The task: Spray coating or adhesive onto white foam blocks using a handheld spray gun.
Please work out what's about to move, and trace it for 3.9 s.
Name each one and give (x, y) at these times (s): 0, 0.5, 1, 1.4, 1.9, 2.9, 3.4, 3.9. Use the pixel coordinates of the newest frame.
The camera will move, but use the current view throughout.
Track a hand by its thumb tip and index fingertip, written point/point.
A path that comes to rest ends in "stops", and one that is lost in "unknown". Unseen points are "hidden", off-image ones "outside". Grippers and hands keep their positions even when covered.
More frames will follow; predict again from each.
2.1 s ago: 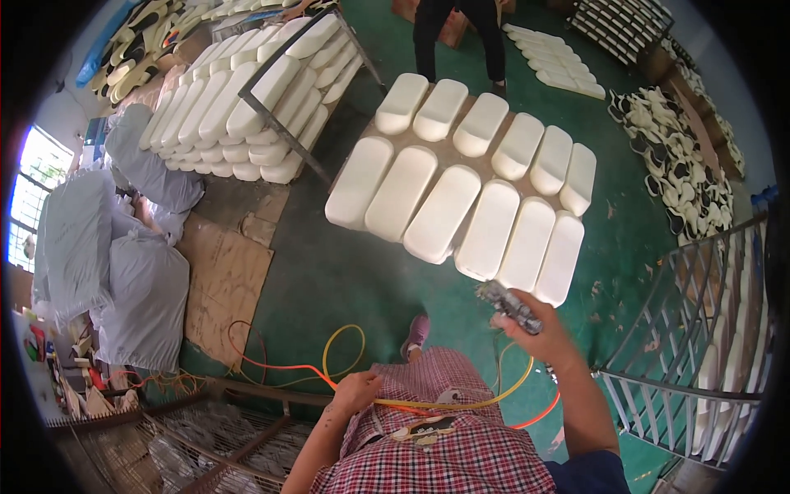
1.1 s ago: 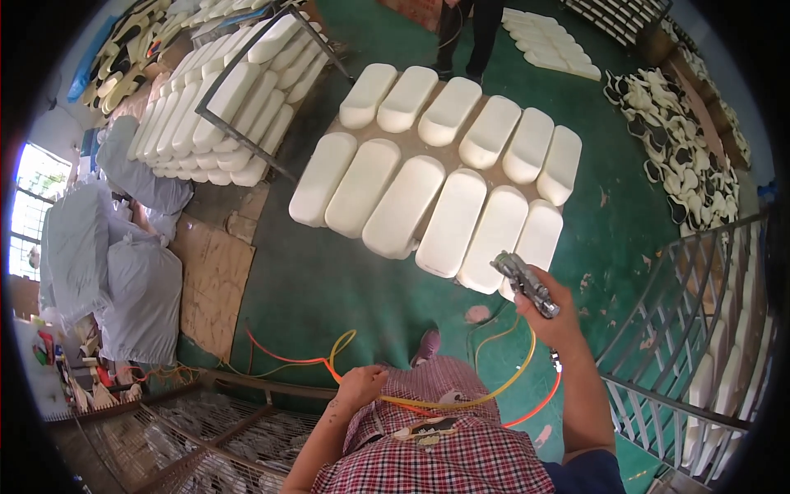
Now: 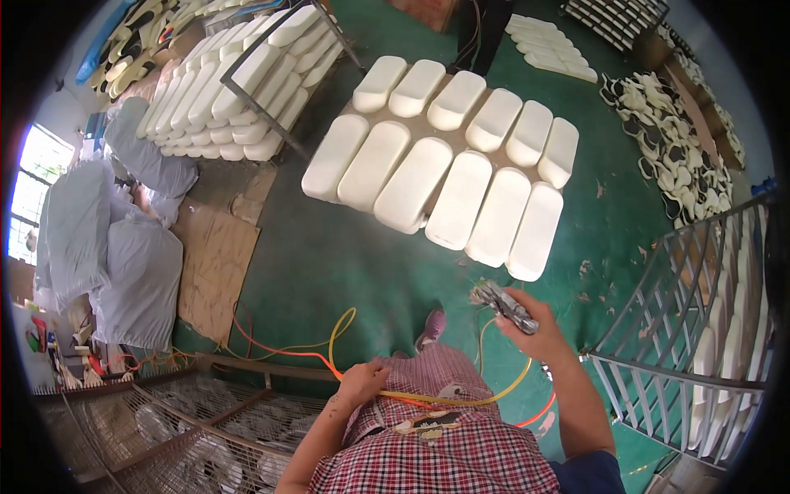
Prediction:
metal spray gun: (507, 306) (553, 287) (587, 294) (564, 315) (561, 351) (622, 309) (628, 310) (611, 363)
yellow and orange hoses: hidden (410, 392) (414, 386) (413, 390) (418, 401) (504, 390) (505, 403) (495, 426)
right hand: (500, 323)/(504, 293) (538, 301)/(549, 275) (572, 300)/(582, 280) (552, 326)/(562, 301) (550, 361)/(562, 336) (616, 318)/(620, 298) (620, 322)/(625, 302) (603, 373)/(612, 350)

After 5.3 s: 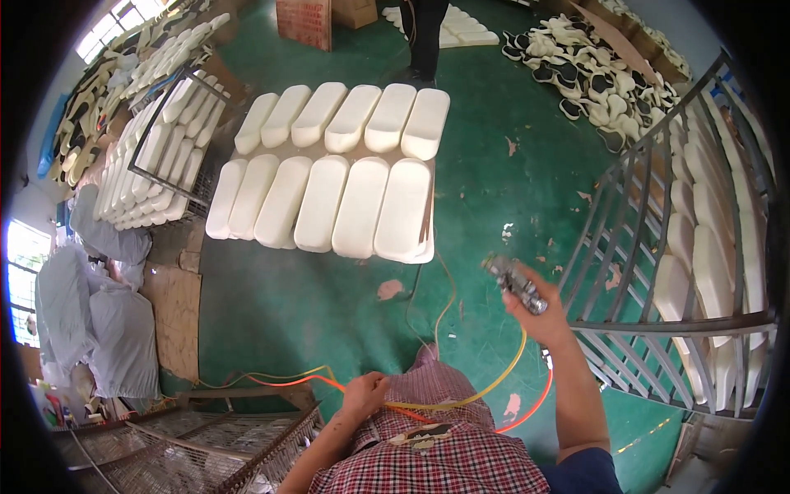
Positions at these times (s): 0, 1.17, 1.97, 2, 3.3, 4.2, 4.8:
metal spray gun: (518, 285) (492, 353) (534, 280) (533, 281) (415, 297) (411, 324) (416, 338)
yellow and orange hoses: (405, 408) (395, 419) (398, 382) (398, 381) (321, 296) (323, 297) (328, 303)
wooden board with twelve white foam blocks: (323, 153) (323, 153) (323, 153) (323, 153) (318, 159) (336, 165) (339, 169)
left hand: (386, 380)/(384, 381) (374, 392)/(373, 388) (373, 359)/(372, 359) (372, 357)/(371, 357) (300, 240)/(304, 246) (306, 242)/(312, 246) (306, 242)/(312, 248)
right hand: (505, 298)/(513, 272) (484, 364)/(490, 335) (523, 292)/(530, 267) (523, 295)/(530, 269) (399, 300)/(417, 310) (397, 330)/(411, 326) (400, 346)/(416, 340)

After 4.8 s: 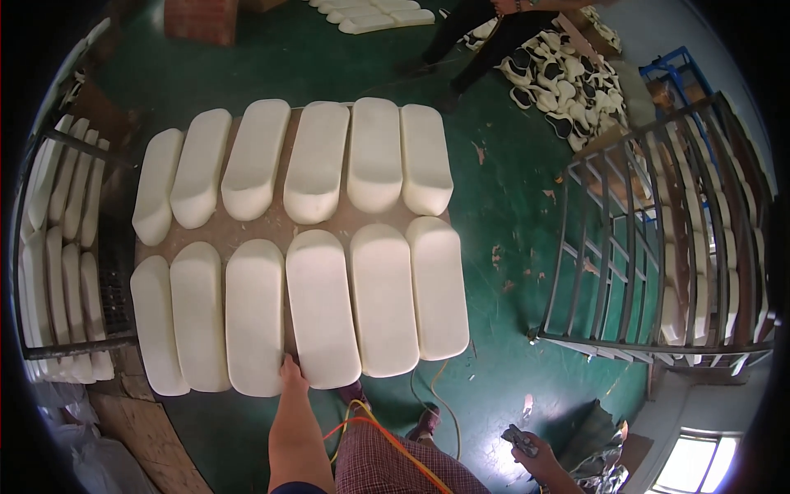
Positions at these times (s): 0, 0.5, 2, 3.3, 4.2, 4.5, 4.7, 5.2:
metal spray gun: (520, 440) (521, 434) (534, 452) (483, 453) (487, 448) (519, 451) (539, 456) (534, 474)
yellow and orange hoses: (393, 440) (402, 453) (430, 465) (396, 458) (417, 471) (458, 477) (476, 484) (482, 486)
wooden board with twelve white foam blocks: (284, 230) (278, 233) (278, 233) (263, 232) (293, 168) (400, 154) (496, 174) (587, 216)
left hand: (285, 352)/(292, 352) (357, 364)/(342, 345) unknown
right hand: (514, 453)/(517, 439) (514, 446)/(519, 429) (528, 463)/(533, 445) (480, 462)/(483, 448) (481, 457)/(486, 439) (513, 459)/(518, 444) (534, 462)/(537, 453) (530, 476)/(531, 472)

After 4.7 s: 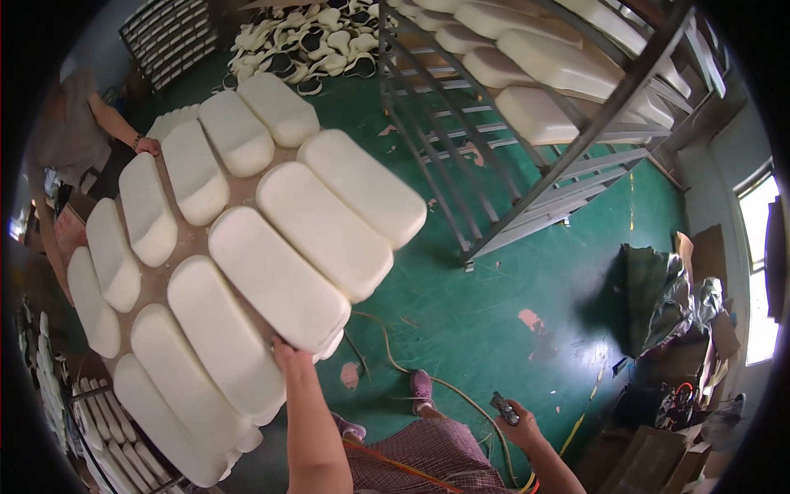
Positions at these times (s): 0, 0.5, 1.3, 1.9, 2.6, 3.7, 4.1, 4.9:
metal spray gun: (505, 409) (546, 416) (355, 390) outside (168, 459) (182, 464) (191, 468) (189, 454)
yellow and orange hoses: (413, 473) (404, 477) (387, 484) outside outside outside stops
wooden board with twelve white foam blocks: (200, 240) (296, 167) (350, 127) (350, 127) (350, 127) hidden hidden hidden
left hand: (271, 334)/(282, 321) (365, 261)/(374, 247) (407, 451)/(423, 452) outside outside outside stops
right hand: (496, 421)/(505, 404) (536, 422)/(543, 414) (404, 423)/(383, 414) outside/(202, 488) (175, 469)/(166, 453) (186, 469)/(177, 458) (197, 476)/(189, 465) (195, 462)/(187, 449)

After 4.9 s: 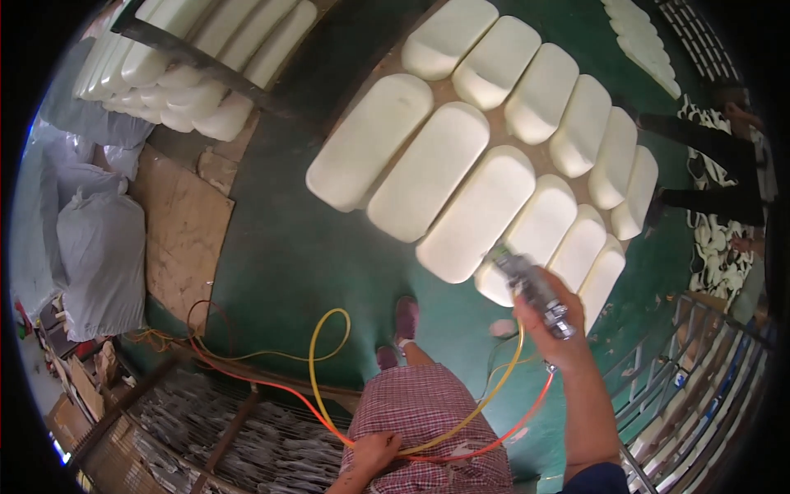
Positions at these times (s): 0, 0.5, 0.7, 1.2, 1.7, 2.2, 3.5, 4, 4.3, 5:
metal spray gun: (532, 290) (590, 268) (539, 303) (543, 333) (545, 352) (611, 380) (603, 418) (617, 404) (622, 405) (574, 444)
yellow and orange hoses: (415, 454) (416, 453) (413, 451) (417, 455) (420, 462) (437, 472) (493, 479) (497, 479) (493, 481) (470, 491)
left hand: (400, 437)/(391, 441) (403, 435)/(395, 437) (398, 435)/(391, 437) (401, 437)/(395, 438) (410, 449)/(403, 448) (425, 459)/(419, 452) (490, 467)/(479, 466) (492, 466)/(483, 464) (489, 468)/(481, 466) (468, 479)/(459, 476)
right hand: (520, 310)/(529, 271) (573, 283)/(581, 256) (538, 320)/(542, 284) (529, 356)/(536, 323) (538, 361)/(548, 333) (597, 390)/(611, 369) (595, 428)/(604, 407) (607, 416)/(614, 398) (616, 412)/(625, 395) (569, 450)/(578, 433)

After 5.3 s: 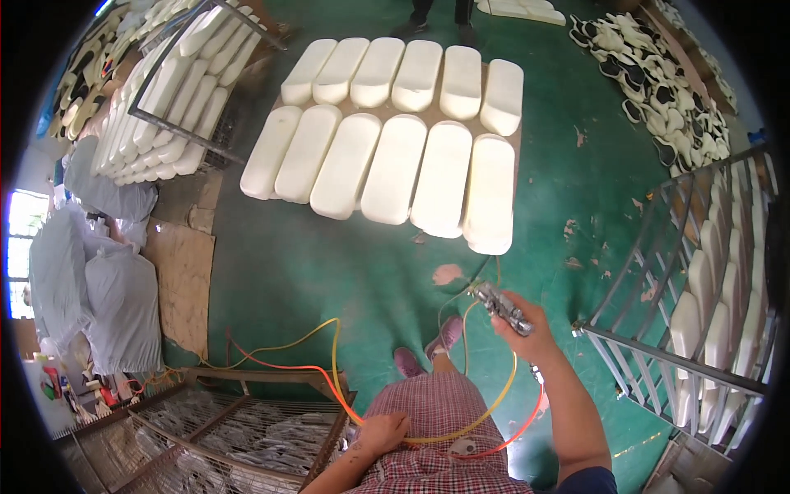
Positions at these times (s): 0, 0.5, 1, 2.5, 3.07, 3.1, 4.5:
metal spray gun: (502, 309) (549, 276) (564, 263) (588, 257) (576, 302) (582, 299) (598, 287)
yellow and orange hoses: (420, 442) (454, 438) (468, 437) (471, 435) (469, 440) (468, 439) (476, 421)
left hand: (408, 420)/(401, 422) (442, 414)/(435, 415) (459, 413)/(452, 415) (460, 412)/(452, 415) (457, 418)/(447, 422) (457, 418)/(447, 422) (466, 397)/(457, 399)
right hand: (494, 322)/(499, 296) (544, 281)/(546, 263) (555, 271)/(555, 252) (578, 266)/(580, 250) (568, 310)/(573, 293) (571, 307)/(576, 290) (588, 298)/(593, 280)

